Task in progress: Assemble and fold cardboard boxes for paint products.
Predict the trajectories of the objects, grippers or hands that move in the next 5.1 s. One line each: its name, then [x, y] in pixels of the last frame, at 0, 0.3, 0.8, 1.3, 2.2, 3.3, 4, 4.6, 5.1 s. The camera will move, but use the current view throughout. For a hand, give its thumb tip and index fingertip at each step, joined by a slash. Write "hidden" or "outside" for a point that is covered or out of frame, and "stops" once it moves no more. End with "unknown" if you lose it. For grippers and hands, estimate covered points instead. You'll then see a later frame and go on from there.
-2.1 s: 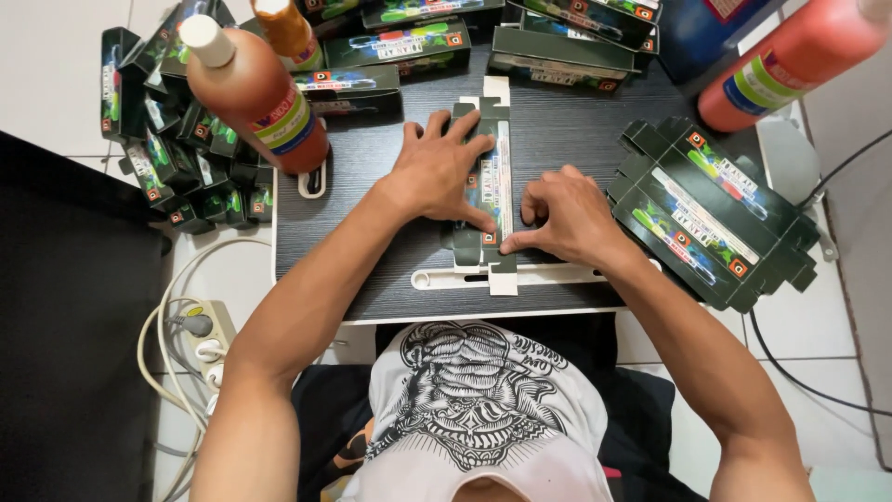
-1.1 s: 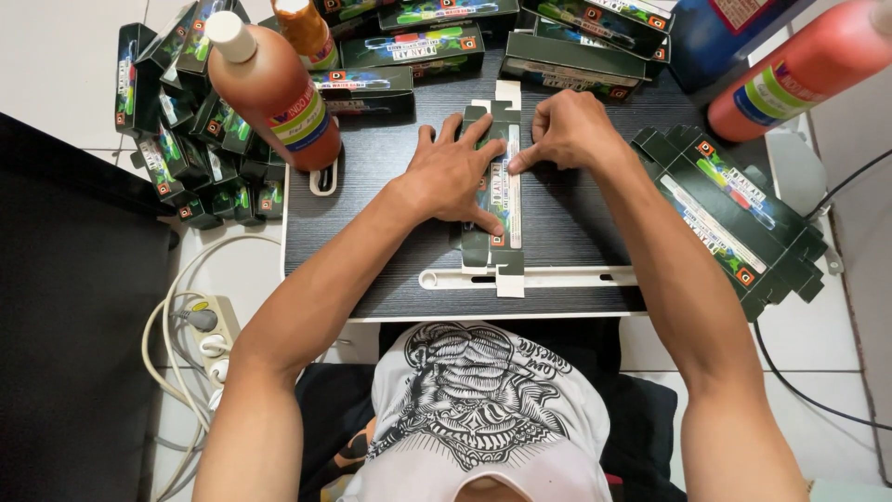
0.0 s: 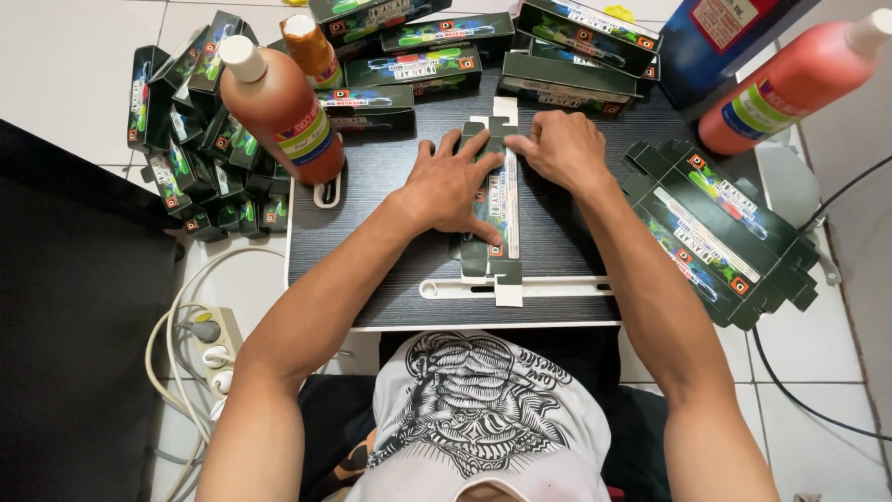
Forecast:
dark green printed carton blank with white inside: [493, 204] [494, 206] [492, 208] [492, 206] [492, 202] [520, 196] [497, 206] [484, 220] [484, 220]
left hand: [499, 247]/[498, 162] [498, 249]/[496, 166] [497, 251]/[495, 169] [495, 253]/[496, 168] [498, 197]/[479, 142] [478, 147]/[474, 109] [474, 153]/[469, 103] [501, 224]/[493, 148] [504, 251]/[492, 148]
right hand: [507, 143]/[538, 154] [509, 187]/[535, 177] [505, 270]/[527, 213] [502, 226]/[533, 184] [505, 128]/[550, 152] [512, 135]/[524, 145] [516, 152]/[528, 137] [506, 146]/[525, 138] [499, 169]/[529, 167]

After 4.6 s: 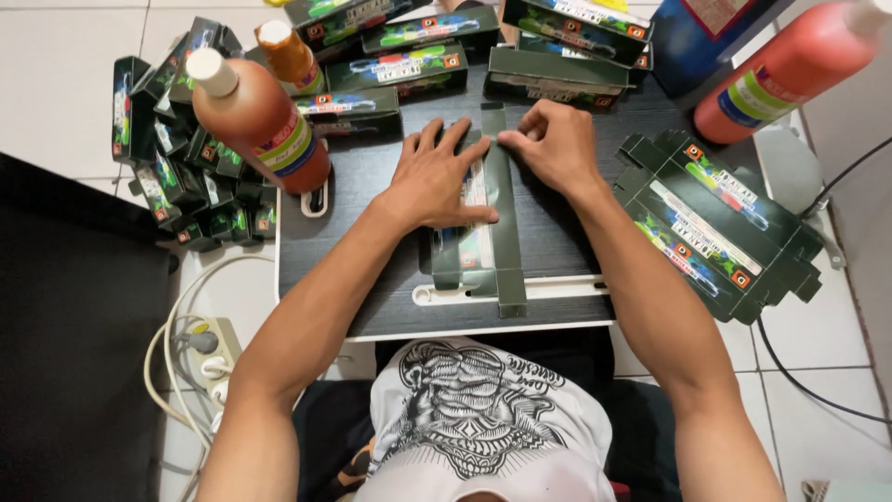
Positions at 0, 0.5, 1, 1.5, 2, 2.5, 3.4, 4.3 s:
dark green printed carton blank with white inside: [481, 216] [481, 216] [480, 212] [482, 213] [480, 215] [478, 214] [479, 213] [505, 193]
left hand: [497, 220]/[487, 143] [502, 248]/[486, 143] [501, 247]/[486, 141] [502, 250]/[488, 143] [498, 251]/[485, 145] [492, 250]/[487, 139] [493, 174]/[464, 108] [485, 118]/[469, 78]
right hand: [500, 141]/[520, 131] [494, 164]/[524, 161] [505, 258]/[537, 246] [504, 267]/[535, 228] [494, 183]/[531, 157] [489, 146]/[543, 146] [499, 144]/[529, 155] [515, 185]/[525, 119]

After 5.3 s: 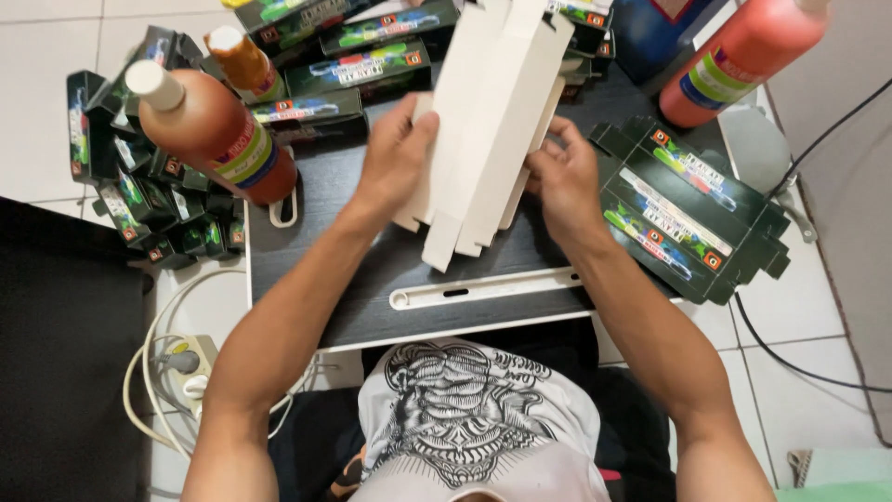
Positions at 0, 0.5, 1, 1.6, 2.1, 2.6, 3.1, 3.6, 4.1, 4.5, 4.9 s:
dark green printed carton blank with white inside: [485, 125] [493, 154] [497, 149] [492, 145] [493, 146] [506, 174] [498, 154] [490, 153] [482, 194] [481, 195] [490, 207]
left hand: [433, 116]/[447, 114] [480, 143]/[468, 154] [469, 141]/[463, 148] [497, 164]/[460, 134] [484, 153]/[471, 146] [507, 198]/[489, 196] [496, 183]/[495, 195] [492, 178]/[474, 131] [436, 134]/[439, 87] [437, 104]/[441, 129] [452, 126]/[440, 129]
right hand: [521, 151]/[532, 129] [507, 159]/[525, 124] [530, 140]/[535, 128] [512, 147]/[521, 154] [525, 140]/[518, 141] [508, 145]/[518, 155] [532, 83]/[539, 84] [502, 112]/[531, 69] [484, 147]/[494, 101] [494, 144]/[502, 104] [499, 150]/[530, 131]

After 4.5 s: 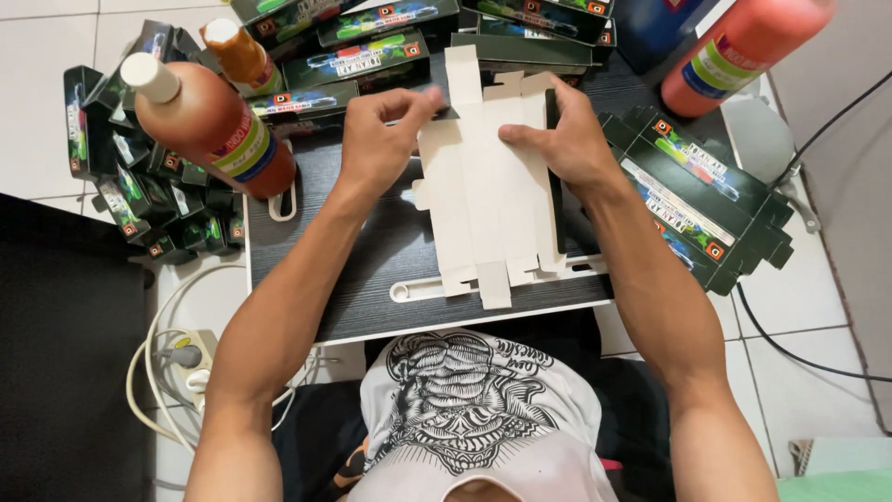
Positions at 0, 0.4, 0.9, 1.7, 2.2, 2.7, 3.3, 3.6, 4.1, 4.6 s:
dark green printed carton blank with white inside: [485, 184] [494, 196] [498, 198] [493, 202] [486, 200] [485, 200] [484, 203] [479, 207] stops
left hand: [439, 90]/[444, 116] [454, 112]/[442, 115] [464, 121]/[458, 112] [468, 114]/[462, 116] [462, 111]/[459, 122] [448, 104]/[446, 104] [479, 142]/[471, 118] [466, 130]/[457, 138] [464, 117]/[451, 88] [471, 125]/[456, 108]
right hand: [497, 131]/[506, 90] [503, 137]/[534, 117] [503, 136]/[515, 116] [503, 135]/[518, 118] [502, 121]/[517, 116] [505, 119]/[517, 119] [505, 125]/[515, 113] [496, 131]/[506, 116] [495, 131]/[509, 124] [498, 123]/[510, 106]

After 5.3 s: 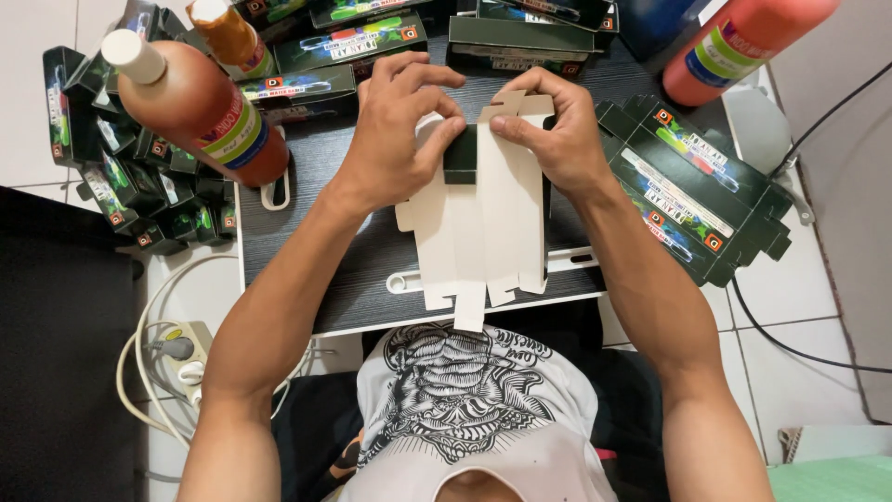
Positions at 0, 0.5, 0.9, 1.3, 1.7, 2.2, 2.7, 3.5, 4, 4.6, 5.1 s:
dark green printed carton blank with white inside: [478, 204] [477, 199] [477, 198] [476, 195] [473, 197] [472, 206] [470, 207] [465, 210] [462, 217] [462, 203] [455, 216]
left hand: [461, 121]/[455, 125] [484, 140]/[469, 109] [468, 106]/[446, 105] [461, 100]/[451, 106] [445, 83]/[436, 86] [475, 130]/[462, 112] [476, 152]/[447, 121] [470, 127]/[442, 113] [467, 134]/[441, 126] [445, 116]/[429, 112] [472, 119]/[462, 119]
right hand: [488, 122]/[503, 108] [498, 107]/[515, 92] [496, 111]/[508, 96] [497, 114]/[507, 97] [485, 122]/[494, 106] [495, 108]/[496, 102] [480, 118]/[495, 103] [483, 116]/[486, 113] [475, 121]/[480, 112] [488, 109]/[499, 87] [485, 107]/[486, 102]

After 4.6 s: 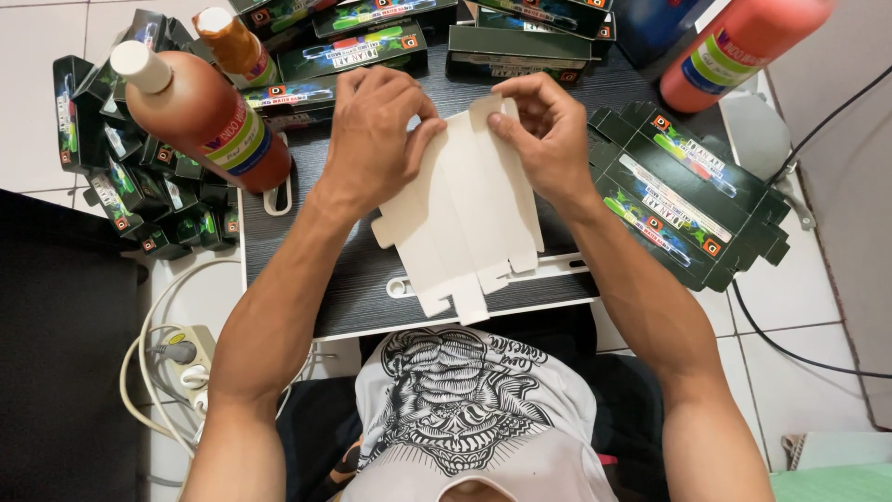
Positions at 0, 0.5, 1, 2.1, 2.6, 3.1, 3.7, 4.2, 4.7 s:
dark green printed carton blank with white inside: [461, 209] [454, 222] [462, 229] [461, 236] [467, 222] [481, 191] [473, 148] [506, 78] [479, 188]
left hand: [444, 124]/[429, 120] [470, 127]/[461, 128] [477, 148]/[460, 119] [464, 136]/[446, 135] [464, 122]/[449, 113] [441, 101]/[416, 64] [450, 122]/[451, 116] [431, 104]/[415, 95] [415, 179]/[417, 141]
right hand: [487, 117]/[497, 96] [484, 115]/[485, 110] [478, 121]/[481, 117] [468, 130]/[473, 133] [469, 138]/[486, 116] [502, 106]/[518, 83] [519, 91]/[538, 65] [710, 54]/outside [633, 52]/[537, 117]

